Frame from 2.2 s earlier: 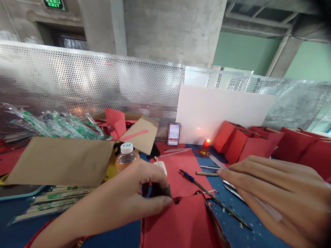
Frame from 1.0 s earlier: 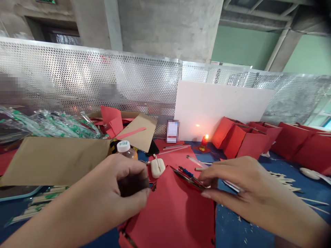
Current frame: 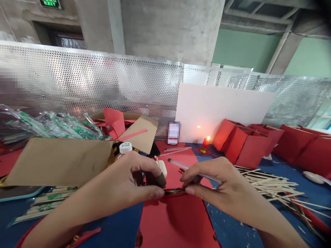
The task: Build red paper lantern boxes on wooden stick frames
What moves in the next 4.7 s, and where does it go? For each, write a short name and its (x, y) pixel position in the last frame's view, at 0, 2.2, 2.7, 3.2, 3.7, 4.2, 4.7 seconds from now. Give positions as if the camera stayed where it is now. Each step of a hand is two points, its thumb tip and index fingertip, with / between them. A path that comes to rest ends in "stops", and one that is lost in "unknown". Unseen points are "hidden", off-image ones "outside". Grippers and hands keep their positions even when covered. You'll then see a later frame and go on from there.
red paper lantern box: (176, 226) (181, 240) (175, 240) (179, 247) (175, 244) outside hidden
red paper panel: (176, 222) outside outside outside outside (183, 187) (177, 223)
translucent hot glue stick: (193, 171) hidden hidden (217, 212) outside (175, 157) (182, 148)
left hand: (163, 193)/(162, 197) outside outside outside outside/(150, 234) outside/(155, 209) unknown

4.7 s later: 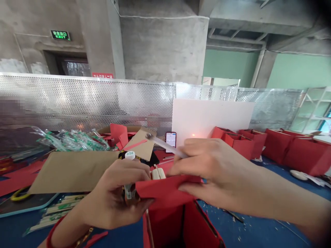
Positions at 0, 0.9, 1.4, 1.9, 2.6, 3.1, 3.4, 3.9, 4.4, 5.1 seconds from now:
red paper lantern box: (181, 229) (181, 229) (181, 229) (148, 233) (172, 218) (179, 217) (180, 220) (178, 220) stops
red paper panel: (168, 191) (175, 217) (191, 212) (180, 214) (180, 215) (184, 216) (182, 216) (180, 216) (180, 212) (179, 213)
translucent hot glue stick: (171, 149) (197, 168) (196, 161) (192, 170) (191, 163) (192, 166) (191, 166) (197, 166) (202, 162) (192, 164)
right hand: (180, 180)/(175, 185) (188, 200)/(182, 182) (197, 191)/(191, 179) (196, 204)/(185, 191) (195, 208)/(184, 185) (188, 208)/(180, 184) (186, 201)/(177, 183) (187, 193)/(181, 177) (189, 188)/(187, 177) (189, 199)/(177, 184)

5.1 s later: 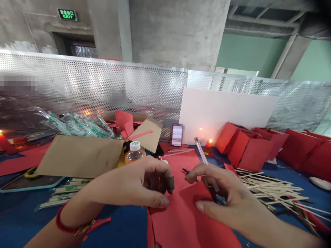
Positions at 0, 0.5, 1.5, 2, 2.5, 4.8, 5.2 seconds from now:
red paper lantern box: (186, 226) (185, 227) (188, 232) (186, 231) (184, 234) (197, 239) (195, 235)
red paper panel: (189, 219) (188, 220) (187, 222) (187, 221) (186, 227) (197, 233) (194, 230)
translucent hot glue stick: (205, 162) (204, 164) (229, 177) (237, 191) (247, 208) (209, 173) (211, 170)
left hand: (172, 208)/(169, 195) (180, 206)/(168, 200) (181, 201)/(167, 195) (182, 204)/(168, 199) (181, 208)/(170, 200) (162, 231)/(165, 209) (171, 220)/(170, 194)
right hand: (200, 202)/(188, 184) (200, 199)/(191, 192) (222, 216)/(219, 220) unknown

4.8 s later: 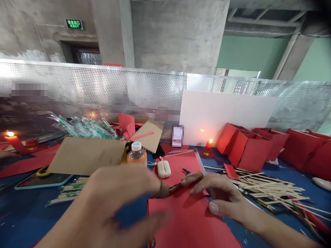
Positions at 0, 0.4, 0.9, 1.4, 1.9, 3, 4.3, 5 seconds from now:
red paper lantern box: (187, 224) (186, 222) (189, 223) (190, 221) (192, 223) (193, 226) (191, 214) (202, 216)
red paper panel: (189, 220) (186, 219) (188, 219) (190, 215) (192, 216) (194, 217) (192, 179) (204, 179)
translucent hot glue stick: (202, 169) (203, 166) (208, 173) (215, 174) (217, 175) (217, 173) (216, 170) (245, 179)
left hand: (158, 217)/(162, 201) (167, 210)/(167, 188) (153, 216)/(155, 215) (162, 197)/(155, 198) (156, 201)/(153, 192) (165, 193)/(164, 198) (176, 180)/(172, 183) (182, 184)/(182, 189)
right hand: (210, 210)/(194, 196) (212, 211)/(195, 191) (215, 211)/(197, 196) (220, 209)/(201, 195) (219, 203)/(200, 193) (223, 218)/(209, 192) (212, 186)/(198, 190) (230, 201)/(225, 204)

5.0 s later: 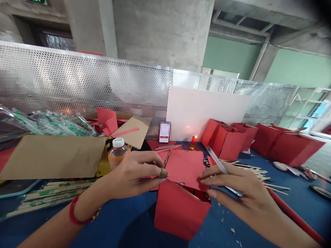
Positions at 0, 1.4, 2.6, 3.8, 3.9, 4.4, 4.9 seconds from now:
red paper lantern box: (182, 203) (182, 200) (183, 193) (183, 196) stops
red paper panel: (185, 169) (183, 167) (188, 163) (185, 166) (185, 166) (186, 169) (185, 170)
translucent hot glue stick: (220, 165) (225, 168) (223, 156) (225, 165) (223, 164) (223, 146) (208, 148)
left hand: (164, 176)/(164, 181) (152, 180)/(167, 184) (168, 158)/(169, 151) (166, 152)/(169, 145) (167, 154)/(171, 149) (168, 160)/(173, 155) (169, 175)/(177, 154)
right hand: (207, 186)/(202, 189) (211, 186)/(205, 191) (211, 170)/(207, 175) (208, 184)/(202, 186) (207, 185)/(201, 187) (209, 169)/(203, 158) (200, 176)/(193, 153)

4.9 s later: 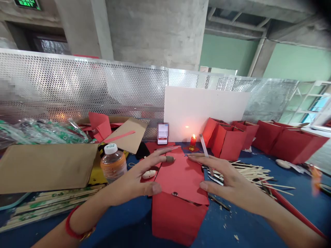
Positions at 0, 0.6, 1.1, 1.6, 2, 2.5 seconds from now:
translucent hot glue stick: (206, 152) (219, 160) (219, 174) (222, 177) (222, 178) (204, 131)
left hand: (163, 185)/(172, 159) (163, 192)/(171, 160) (164, 191)/(171, 161) (165, 193)/(169, 184) (163, 188)/(169, 195) (163, 187)/(169, 197)
right hand: (198, 183)/(190, 157) (204, 199)/(195, 179) (200, 196)/(198, 203) (201, 196)/(197, 204) (201, 198)/(195, 207) (203, 137)/(200, 134)

